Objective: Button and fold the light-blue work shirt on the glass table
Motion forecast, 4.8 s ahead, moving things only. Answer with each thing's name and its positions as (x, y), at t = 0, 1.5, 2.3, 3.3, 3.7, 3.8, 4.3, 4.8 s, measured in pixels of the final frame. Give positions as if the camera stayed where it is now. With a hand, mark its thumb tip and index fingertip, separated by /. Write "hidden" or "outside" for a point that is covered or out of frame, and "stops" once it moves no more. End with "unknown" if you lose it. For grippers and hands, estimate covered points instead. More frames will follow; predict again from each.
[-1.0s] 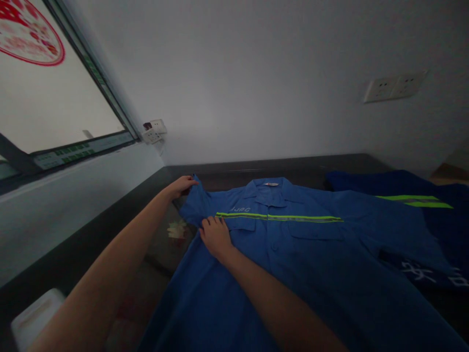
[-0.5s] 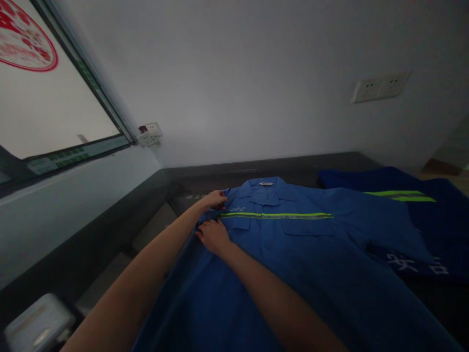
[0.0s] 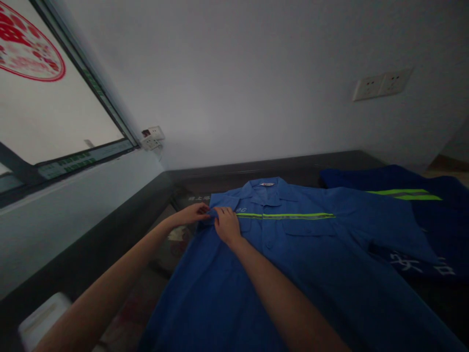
light-blue work shirt: (278, 264) (274, 254) (267, 259) (268, 264) (272, 266) (271, 268) (277, 269) (293, 272)
left hand: (210, 216)/(209, 211) (194, 235)/(200, 231) (200, 235)/(207, 224) (217, 245)/(220, 226) (219, 247)/(222, 228) (219, 247)/(222, 228) (216, 245)/(222, 231) (317, 233)/(329, 233)
right hand: (216, 218)/(213, 209) (210, 196)/(212, 191) (208, 190)/(207, 185) (211, 201)/(214, 194) (216, 215)/(219, 203) (217, 214)/(220, 202) (366, 226)/(355, 221) (421, 243)/(423, 238)

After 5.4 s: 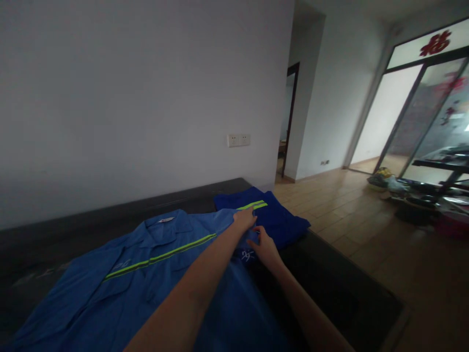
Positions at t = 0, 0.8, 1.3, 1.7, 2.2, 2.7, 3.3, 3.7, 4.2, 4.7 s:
light-blue work shirt: (169, 284) (178, 296) (157, 310) (160, 317) (169, 306) (173, 293) (167, 292) (166, 285) (165, 286) (169, 282)
left hand: (257, 218)/(253, 209) (243, 201)/(239, 204) (189, 229)/(195, 220) (202, 222)/(205, 215) (216, 217)/(212, 216) (217, 212)/(217, 210) (210, 212)/(213, 210) (206, 217)/(207, 211) (204, 215)/(205, 210) (206, 214)/(206, 214)
right hand: (250, 240)/(252, 232) (236, 243)/(231, 233) (217, 274)/(209, 267) (233, 252)/(230, 252) (228, 263)/(223, 259) (235, 255)/(230, 252) (218, 271)/(214, 254) (216, 283)/(215, 258) (215, 275)/(213, 256) (224, 264)/(220, 252)

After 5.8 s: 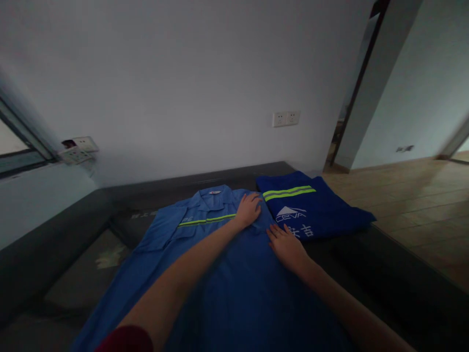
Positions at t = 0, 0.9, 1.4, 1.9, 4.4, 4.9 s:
light-blue work shirt: (213, 266) (217, 285) (194, 331) (199, 335) hidden hidden
left hand: (258, 207)/(262, 201) outside/(98, 336) outside outside unknown
right hand: (271, 240)/(265, 231) (258, 234)/(259, 231) outside outside unknown

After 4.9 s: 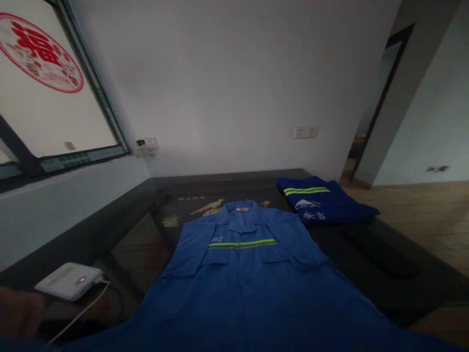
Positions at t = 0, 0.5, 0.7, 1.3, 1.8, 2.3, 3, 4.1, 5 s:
light-blue work shirt: hidden (250, 260) (248, 251) (244, 243) (243, 246) (242, 244) (243, 243) (243, 241) (248, 239)

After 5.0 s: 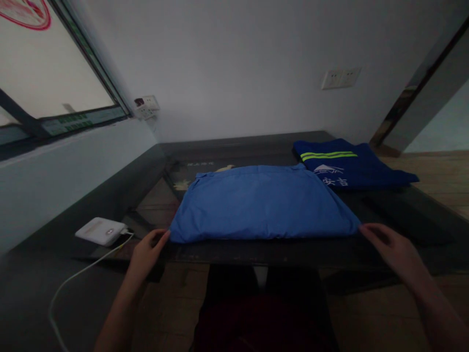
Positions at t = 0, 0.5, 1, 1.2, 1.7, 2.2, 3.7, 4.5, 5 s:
light-blue work shirt: (260, 203) (255, 204) (255, 202) (253, 206) (255, 208) (255, 214) (251, 216) (254, 217) (251, 214)
left hand: (169, 233)/(167, 233) (175, 228)/(165, 237) (159, 224)/(155, 232) (164, 230)/(160, 227) (165, 233)/(162, 227) (162, 234)/(161, 227) (208, 183)/(204, 176) (204, 182)/(202, 176) (199, 193)/(196, 185)
right hand: (361, 228)/(361, 229) (350, 223)/(356, 226) (365, 222)/(368, 224) (363, 231)/(360, 228) (358, 227)/(358, 218) (358, 227)/(354, 221) (288, 179)/(291, 171) (294, 175)/(294, 167) (299, 184)/(300, 177)

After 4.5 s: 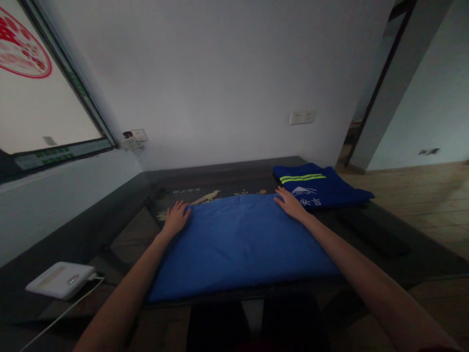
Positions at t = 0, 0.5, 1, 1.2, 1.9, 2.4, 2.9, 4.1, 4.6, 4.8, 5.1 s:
left hand: (189, 209)/(188, 203) (184, 221)/(181, 212) (192, 220)/(194, 212) (235, 252)/(238, 234) (185, 262)/(185, 244) (194, 236)/(194, 221) (240, 217)/(240, 209) (200, 210)/(201, 201) (162, 217)/(159, 211) (165, 224)/(162, 228) (172, 226)/(162, 233)
right hand: (275, 197)/(274, 190) (280, 205)/(281, 199) (277, 209)/(272, 207) (252, 249)/(245, 237) (303, 247)/(302, 235) (296, 220)/(294, 208) (243, 217)/(241, 208) unknown

